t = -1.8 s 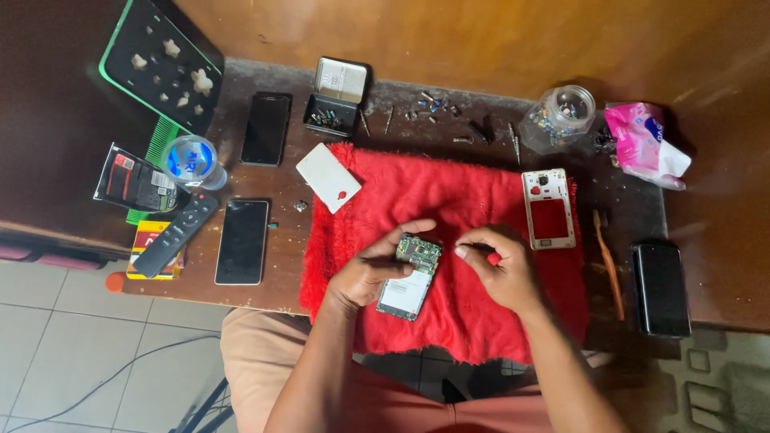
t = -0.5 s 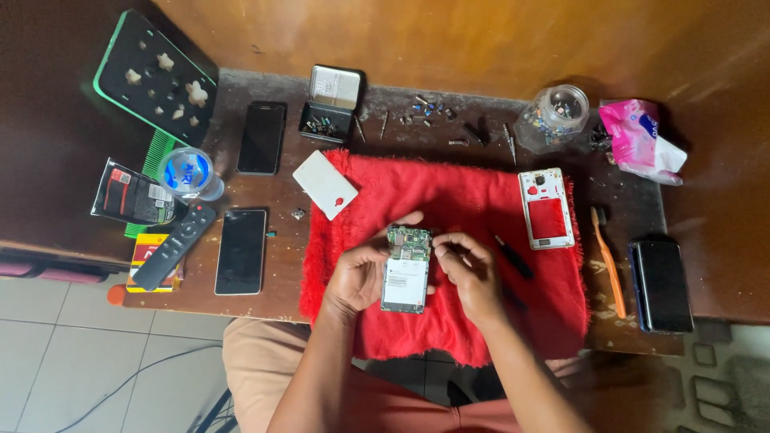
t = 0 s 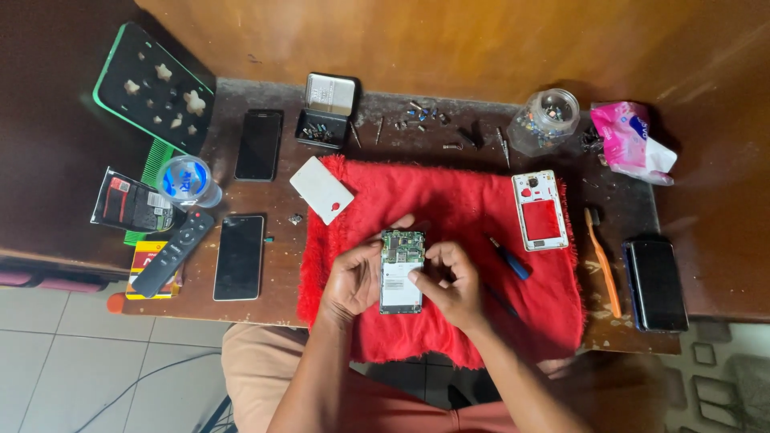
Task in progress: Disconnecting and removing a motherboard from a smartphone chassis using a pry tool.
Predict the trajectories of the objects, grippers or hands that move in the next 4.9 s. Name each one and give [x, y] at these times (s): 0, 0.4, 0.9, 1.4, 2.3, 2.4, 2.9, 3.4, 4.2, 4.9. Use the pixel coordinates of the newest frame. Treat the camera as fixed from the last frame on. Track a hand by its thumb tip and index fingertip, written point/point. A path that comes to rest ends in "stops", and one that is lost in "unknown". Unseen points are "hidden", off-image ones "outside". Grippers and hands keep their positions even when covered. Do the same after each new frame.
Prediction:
opened smartphone with green motherboard: [402, 272] [410, 272] [418, 272] [423, 266] [424, 266] [424, 266] [423, 266] [421, 267] [422, 267] [422, 275]
left hand: [384, 240]/[401, 228] [398, 245]/[404, 225] [404, 239]/[407, 218] [402, 249]/[406, 211] [410, 260]/[406, 207] [408, 260]/[405, 209] [409, 256]/[407, 212] [397, 250]/[405, 218] [400, 250]/[403, 210] [403, 252]/[407, 219]
right hand: [414, 272]/[428, 252] [424, 272]/[436, 260] [424, 270]/[436, 258] [435, 263]/[443, 253] [440, 250]/[446, 243] [440, 250]/[446, 244] [440, 251]/[443, 247] [437, 253]/[441, 248] [440, 253]/[441, 249] [427, 265]/[431, 229]

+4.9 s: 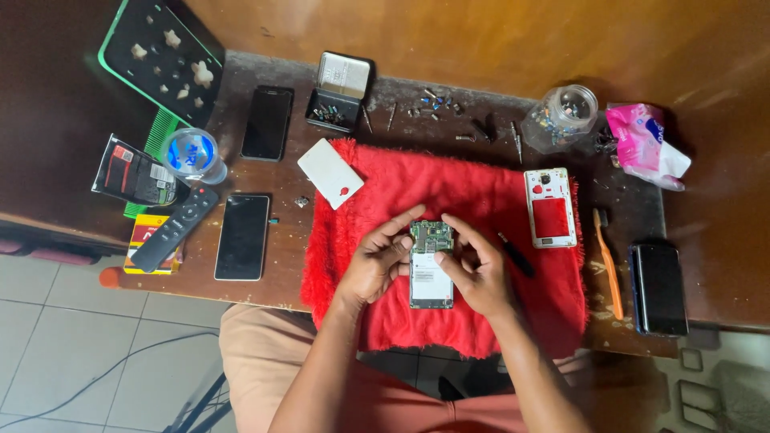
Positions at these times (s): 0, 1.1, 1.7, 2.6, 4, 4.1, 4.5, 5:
left hand: [414, 240]/[419, 207] [417, 241]/[431, 215] [426, 257]/[437, 220] [420, 249]/[434, 220] [423, 244]/[432, 213] [422, 242]/[431, 213] [446, 266]/[436, 221] [445, 258]/[432, 221]
right hand: [436, 256]/[443, 220] [442, 263]/[452, 225] [445, 262]/[466, 227] [440, 260]/[461, 227] [466, 237]/[467, 228] [464, 237]/[465, 228] [467, 232]/[465, 226] [466, 241]/[463, 227]

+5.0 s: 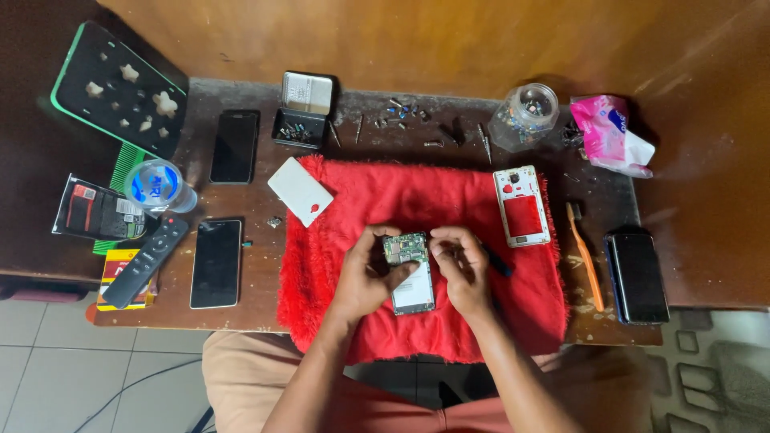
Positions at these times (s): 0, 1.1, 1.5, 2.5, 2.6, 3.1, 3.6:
left hand: [416, 267]/[399, 231] [402, 270]/[390, 221] [400, 270]/[391, 221] [406, 271]/[397, 222] stops

